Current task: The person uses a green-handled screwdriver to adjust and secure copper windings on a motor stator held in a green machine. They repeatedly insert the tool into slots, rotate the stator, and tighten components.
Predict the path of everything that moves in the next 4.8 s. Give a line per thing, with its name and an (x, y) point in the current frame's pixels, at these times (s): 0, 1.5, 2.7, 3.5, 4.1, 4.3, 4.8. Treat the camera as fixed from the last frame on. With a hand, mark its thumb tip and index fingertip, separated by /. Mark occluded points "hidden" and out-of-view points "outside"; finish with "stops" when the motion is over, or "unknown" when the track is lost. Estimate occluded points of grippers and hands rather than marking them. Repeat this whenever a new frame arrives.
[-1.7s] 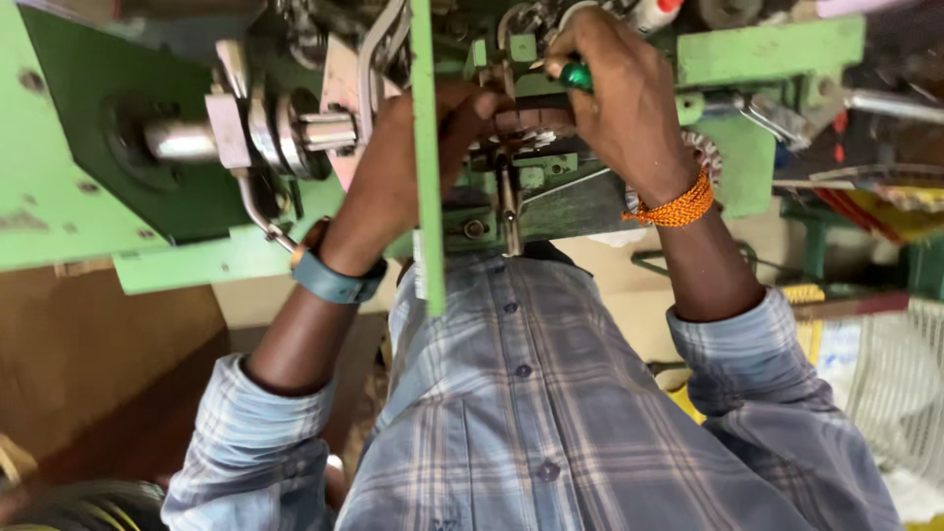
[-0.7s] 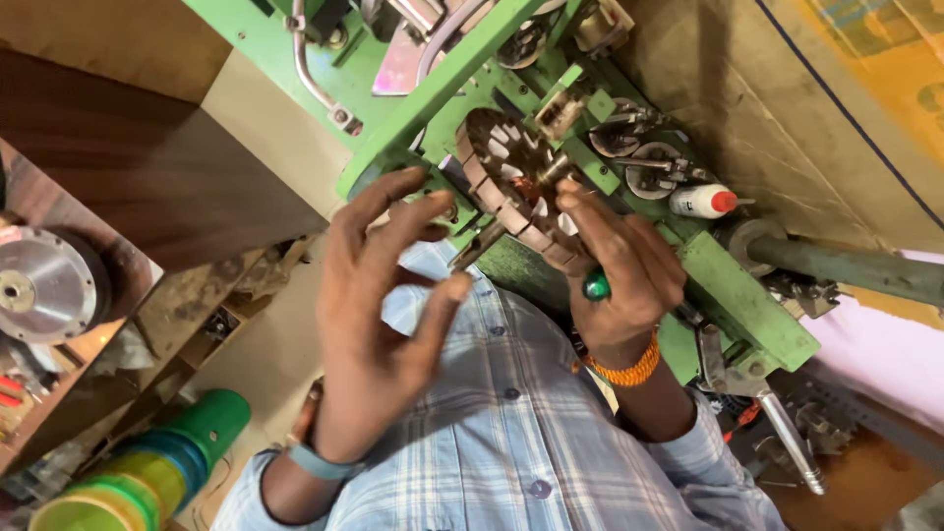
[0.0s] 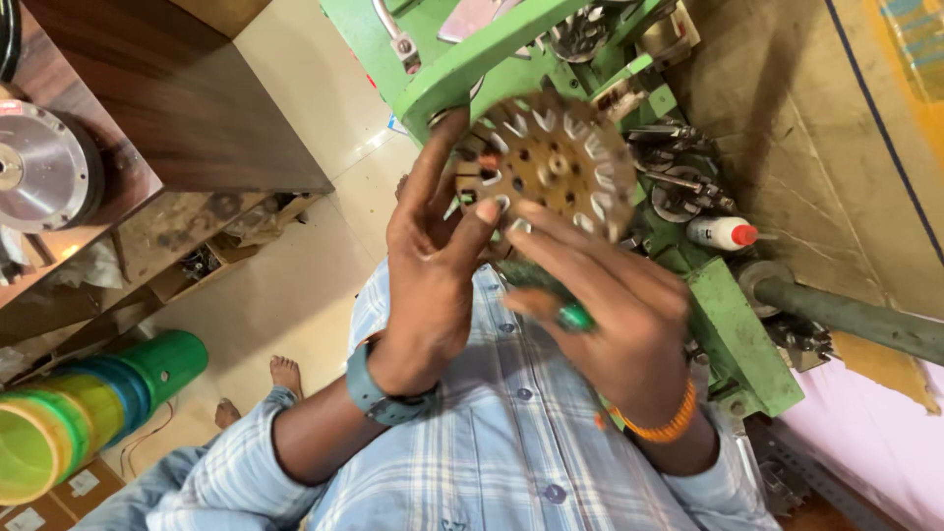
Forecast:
slotted motor stator with one copper coil: (549, 174) (560, 199) (544, 186) (528, 181) (489, 218) (527, 167) (531, 143)
green-handled screwdriver: (571, 316) (637, 191) (650, 137) (620, 139) (570, 172) (645, 149) (652, 138)
left hand: (505, 203)/(455, 109) (536, 123)/(570, 118) (521, 148)/(533, 75) (514, 134)/(580, 114) (478, 202)/(522, 186) (483, 187)/(521, 172) (508, 143)/(495, 97)
right hand: (530, 270)/(543, 224) (588, 144)/(613, 72) (609, 122)/(589, 136) (590, 119)/(564, 124) (542, 154)/(523, 164) (604, 123)/(579, 143) (621, 106)/(596, 126)

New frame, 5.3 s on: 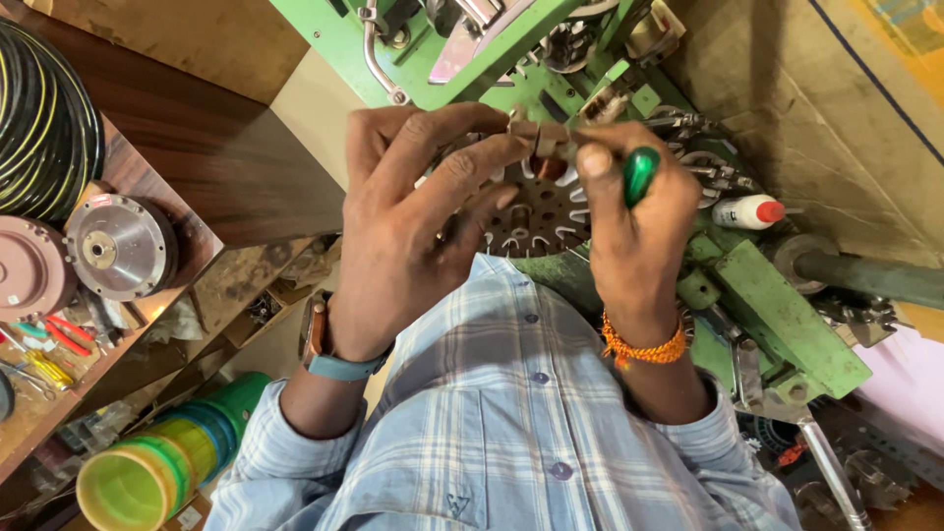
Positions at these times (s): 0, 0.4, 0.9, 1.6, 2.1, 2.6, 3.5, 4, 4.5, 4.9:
slotted motor stator with one copper coil: (528, 192) (540, 206) (583, 157) (592, 167) (582, 151) (579, 161) (567, 155) (566, 153) (572, 156) (574, 159)
green-handled screwdriver: (639, 171) (655, 184) (687, 157) (651, 198) (592, 206) (667, 165) (589, 218) (587, 219) (591, 207) (584, 203)
left hand: (509, 190)/(513, 143) (531, 229)/(545, 126) (557, 194)/(575, 105) (546, 151)/(546, 80) (538, 159)/(503, 72) (529, 162)/(487, 81) (501, 152)/(505, 108) (503, 157)/(505, 109) (512, 156)/(512, 106) (525, 163)/(524, 109)
right hand: (592, 147)/(580, 147) (596, 172)/(595, 165) (620, 180)/(619, 126) (583, 169)/(606, 142) (571, 152)/(584, 139) (626, 137)/(639, 142) (584, 221)/(611, 210) (581, 231)/(610, 208) (587, 213)/(609, 190) (587, 210)/(582, 194)

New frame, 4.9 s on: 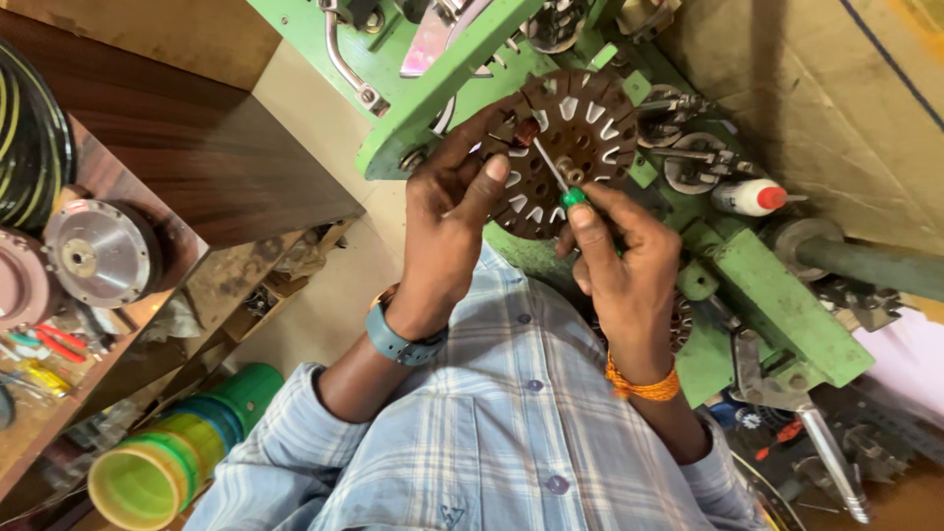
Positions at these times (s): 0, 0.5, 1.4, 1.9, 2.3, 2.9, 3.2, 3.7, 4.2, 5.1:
slotted motor stator with one copper coil: (561, 155) (590, 181) (563, 209) (568, 203) (572, 241) (580, 233) (590, 226) (609, 224) (594, 231) (590, 185)
green-handled screwdriver: (574, 199) (592, 222) outside (665, 126) (675, 158) (668, 149) (681, 135) (705, 123) (702, 124) hidden
left hand: (508, 162)/(505, 101) (546, 192)/(554, 126) (517, 231)/(517, 148) (519, 234)/(470, 129) (552, 288)/(543, 198) (539, 261)/(566, 198) (560, 256)/(575, 188) (579, 265)/(582, 181) (554, 258)/(560, 222) (493, 181)/(517, 134)
right hand: (577, 207)/(571, 188) (574, 237)/(590, 240) outside (605, 218)/(629, 166) (602, 202)/(621, 196) (592, 204)/(614, 195) (621, 218)/(626, 191) (648, 203)/(662, 188) (649, 203)/(654, 193) outside/(922, 338)

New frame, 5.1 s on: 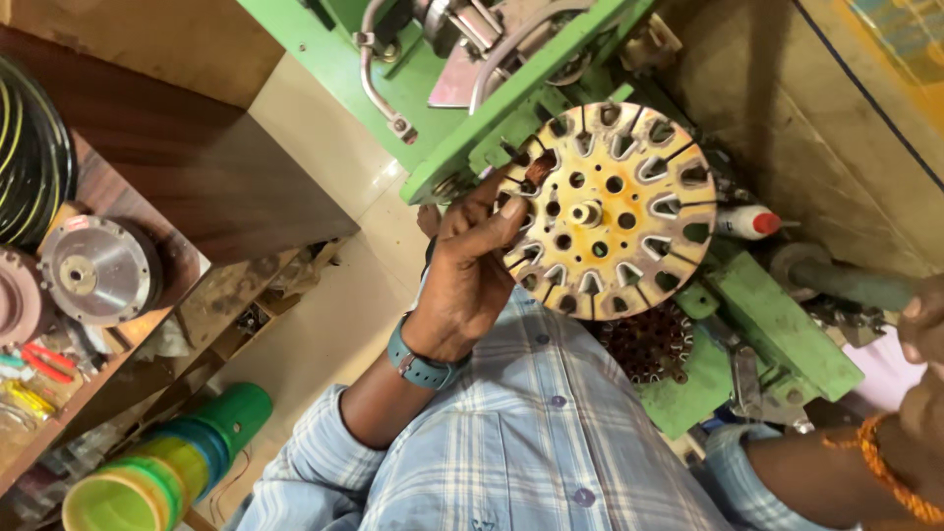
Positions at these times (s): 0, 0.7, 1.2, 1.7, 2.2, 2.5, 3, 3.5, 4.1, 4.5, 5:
slotted motor stator with one copper coil: (606, 211) (640, 198) (645, 205) (621, 191) (602, 193) (599, 203) (602, 210) (608, 208) (623, 220) (638, 213) (620, 204)
green-handled screwdriver: hidden hidden hidden (900, 123) (660, 223) (645, 251) (620, 244) (630, 245) (675, 243) (713, 230) (709, 234)
left hand: (517, 206)/(534, 162) (540, 189)/(568, 151) (548, 181)/(589, 156) (540, 178)/(569, 151) (528, 195)/(552, 166) (527, 204)/(550, 160) (524, 213)/(540, 152) (532, 214)/(547, 159) (552, 221)/(572, 162) (582, 239)/(594, 163) (581, 242)/(591, 167)
right hand: (932, 353)/(907, 355) outside outside outside (697, 251)/(786, 235) (667, 286)/(756, 260) (638, 280)/(713, 261) (653, 290)/(726, 256) (730, 258)/(744, 259) (728, 240)/(765, 240) (713, 242)/(747, 236)

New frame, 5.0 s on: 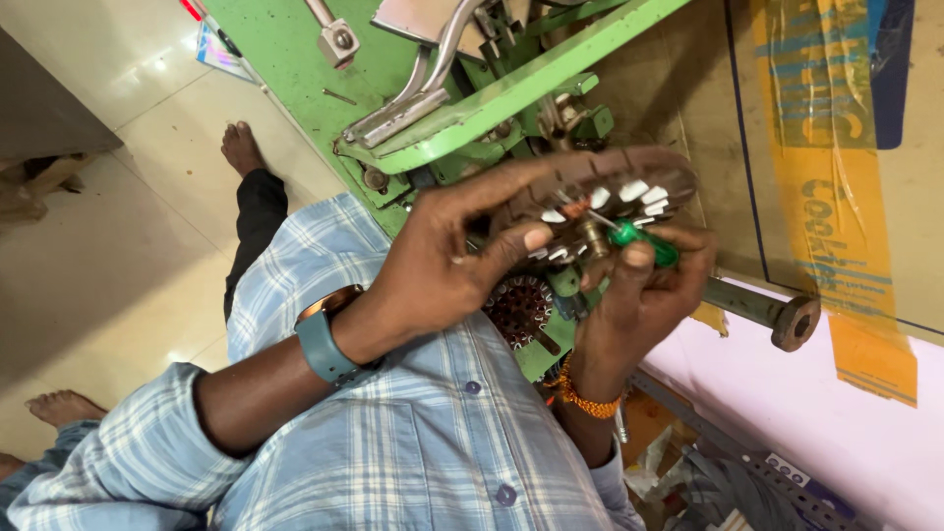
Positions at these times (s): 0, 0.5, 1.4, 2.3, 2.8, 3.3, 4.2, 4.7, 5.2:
slotted motor stator with one copper coil: (590, 204) (592, 168) (606, 206) (585, 244) (586, 224) (590, 219) (617, 224) (621, 210) (621, 208)
green-handled screwdriver: (628, 236) (750, 274) (910, 315) hidden hidden hidden hidden hidden (699, 176)
left hand: (545, 237)/(561, 157) (548, 212)/(546, 142) (552, 239)/(591, 169) (547, 283)/(581, 184) (545, 259)/(607, 200) (567, 277)/(605, 152) (542, 234)/(587, 166) (553, 228)/(564, 140) (541, 219)/(541, 114)
right hand: (641, 247)/(650, 240) (762, 315)/(777, 298) (928, 287)/(912, 229) (598, 226)/(598, 200) (614, 196)/(593, 186) (587, 210)/(601, 178) (664, 213)/(642, 187) (682, 192)/(647, 174) (698, 193)/(664, 176)

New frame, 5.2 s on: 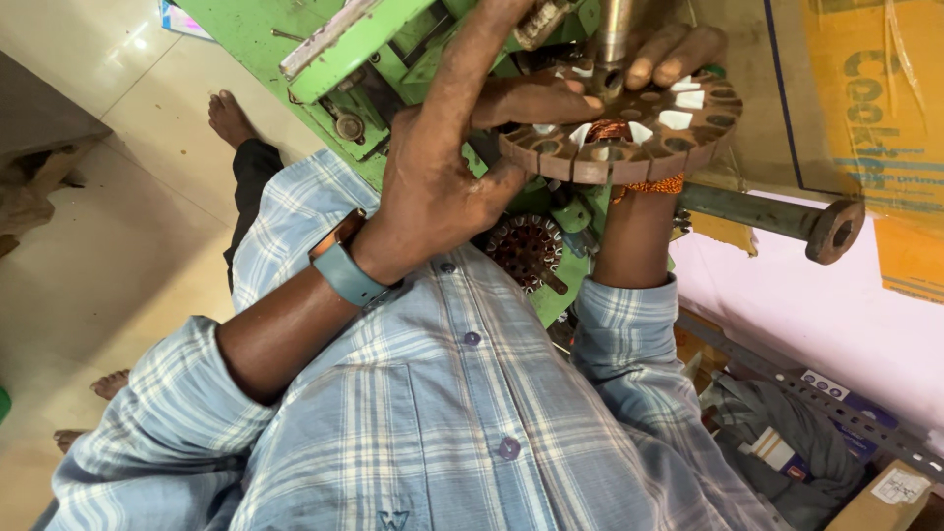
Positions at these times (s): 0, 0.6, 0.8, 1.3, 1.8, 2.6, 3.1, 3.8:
slotted motor stator with one copper coil: (619, 121) (632, 118) (632, 123) (651, 116) (633, 122) (632, 121) (644, 119) (577, 55)
green-handled screwdriver: (714, 71) hidden hidden hidden hidden hidden hidden (742, 70)
left hand: (529, 147)/(501, 9) (554, 146)/(573, 58) (562, 145)/(573, 88) (574, 134)/(576, 43) (567, 146)/(559, 35) (582, 152)/(616, 29) (587, 134)/(594, 22) (518, 90)/outside
right hand: (713, 92)/(671, 77) (713, 95)/(668, 75) (707, 96)/(663, 74) (686, 102)/(647, 77) (673, 92)/(638, 64) (657, 73)/(626, 45) (654, 69)/(627, 38) (714, 28)/(679, 78)

